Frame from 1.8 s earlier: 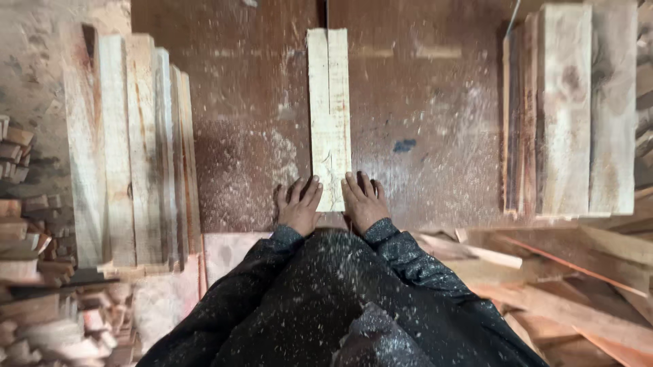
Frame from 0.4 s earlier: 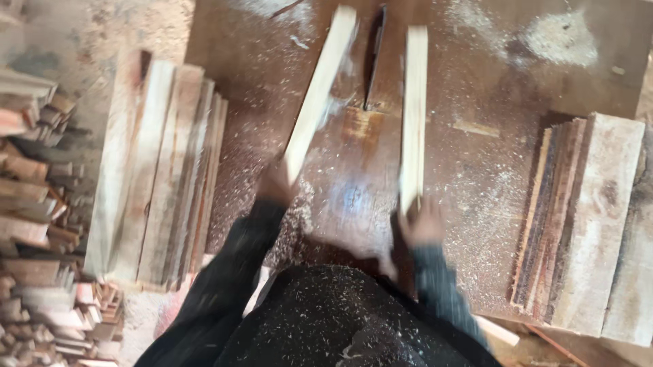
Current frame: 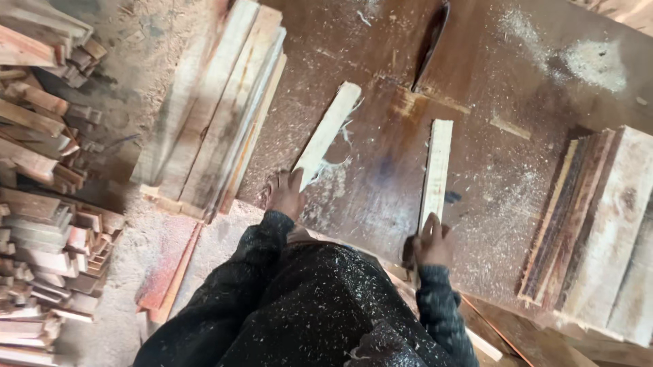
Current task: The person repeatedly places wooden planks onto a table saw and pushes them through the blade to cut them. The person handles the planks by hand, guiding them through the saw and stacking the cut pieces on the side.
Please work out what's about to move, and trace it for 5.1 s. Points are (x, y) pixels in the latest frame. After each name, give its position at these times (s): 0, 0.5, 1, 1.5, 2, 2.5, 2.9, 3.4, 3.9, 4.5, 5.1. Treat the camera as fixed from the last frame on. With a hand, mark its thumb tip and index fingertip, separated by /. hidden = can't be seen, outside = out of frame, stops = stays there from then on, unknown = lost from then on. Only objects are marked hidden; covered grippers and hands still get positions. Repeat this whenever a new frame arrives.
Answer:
pale cream wooden plank: (324, 138) (234, 75) (255, 89) (213, 94) stops
narrow pale cream wood strip: (436, 189) (326, 120) (277, 101) (236, 110) stops
tan wooden plank: (606, 230) (606, 230) (606, 230) (606, 230) (636, 219) (438, 201) (373, 178) (384, 175) (391, 166) (408, 124) (419, 100)
left hand: (303, 196)/(297, 168) (220, 133)/(216, 113) (242, 145)/(219, 106) (248, 145)/(213, 108) (326, 198)/(316, 168) (354, 255)/(362, 214) (341, 269)/(359, 219) (348, 259)/(359, 209) (343, 234)/(364, 195) (363, 204)/(375, 171) (381, 183)/(385, 147)
right hand: (415, 240)/(436, 218) (299, 172)/(321, 148) (227, 188)/(256, 147) (407, 186)/(415, 174) (579, 279)/(615, 284) (426, 263)/(441, 248) (355, 269)/(370, 231) (356, 264)/(384, 218) (362, 254)/(395, 207) (384, 211)/(409, 170) (391, 185)/(410, 154)

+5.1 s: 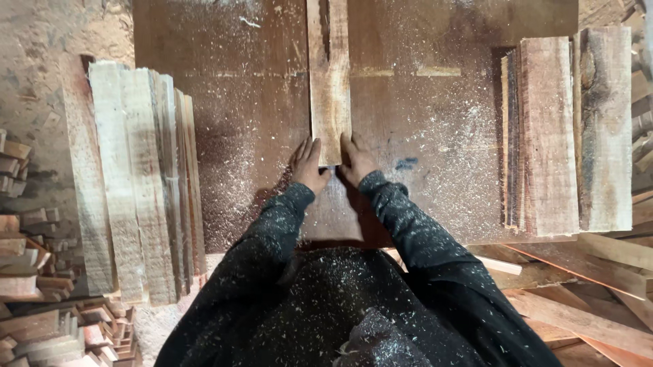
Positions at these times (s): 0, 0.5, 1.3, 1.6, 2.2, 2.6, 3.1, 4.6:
tan wooden plank: (330, 76) (334, 80) (329, 54) (330, 76) (326, 82) (331, 58) (325, 20) (56, 136)
left hand: (329, 173)/(316, 139) (330, 167)/(310, 137) (320, 148)/(315, 124) (323, 172)/(315, 151) (317, 155)/(313, 134) (316, 104)/(316, 84) (305, 63)/(309, 49) (85, 208)/(63, 184)
right hand: (340, 171)/(344, 134) (350, 168)/(356, 134) (350, 138)/(347, 114) (347, 165)/(347, 142) (345, 146)/(342, 128) (349, 102)/(345, 78) (343, 67)/(342, 40) (219, 198)/(227, 165)

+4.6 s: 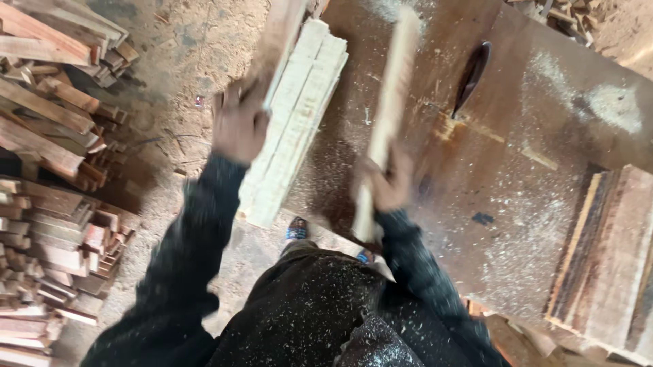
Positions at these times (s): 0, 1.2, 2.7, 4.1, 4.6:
tan wooden plank: (276, 51) (240, 103) stops
narrow tan wood strip: (386, 122) (261, 112) stops
reddish-brown wooden plank: (610, 255) (632, 235) (427, 181) (473, 64) (446, 55)
left hand: (262, 116)/(264, 88) (317, 152)/(298, 119) (383, 256)/(399, 217) (443, 101)/(458, 72) (424, 97)/(420, 63)
right hand: (366, 166)/(387, 143) (569, 291)/(624, 292) (405, 266)/(426, 226) (468, 110)/(480, 83) (487, 122)/(498, 118)

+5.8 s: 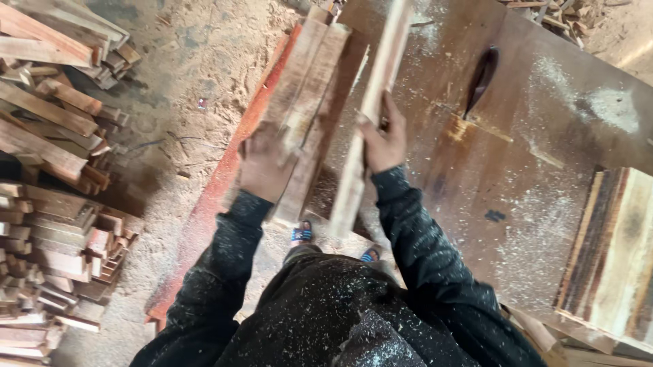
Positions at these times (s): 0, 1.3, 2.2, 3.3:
reddish-brown wooden plank: (289, 97) (280, 61) (252, 104) (252, 104)
narrow reddish-brown wood strip: (371, 114) (323, 124) stops
yellowish plank with dark knot: (624, 255) (648, 242) (434, 203) (453, 149)
left hand: (297, 155)/(288, 128) (303, 101)/(282, 65) (388, 278)/(405, 238) (407, 220)/(423, 191)
right hand: (362, 123)/(388, 94) (590, 303)/(621, 301) (403, 284)/(427, 245) (426, 230)/(447, 196)

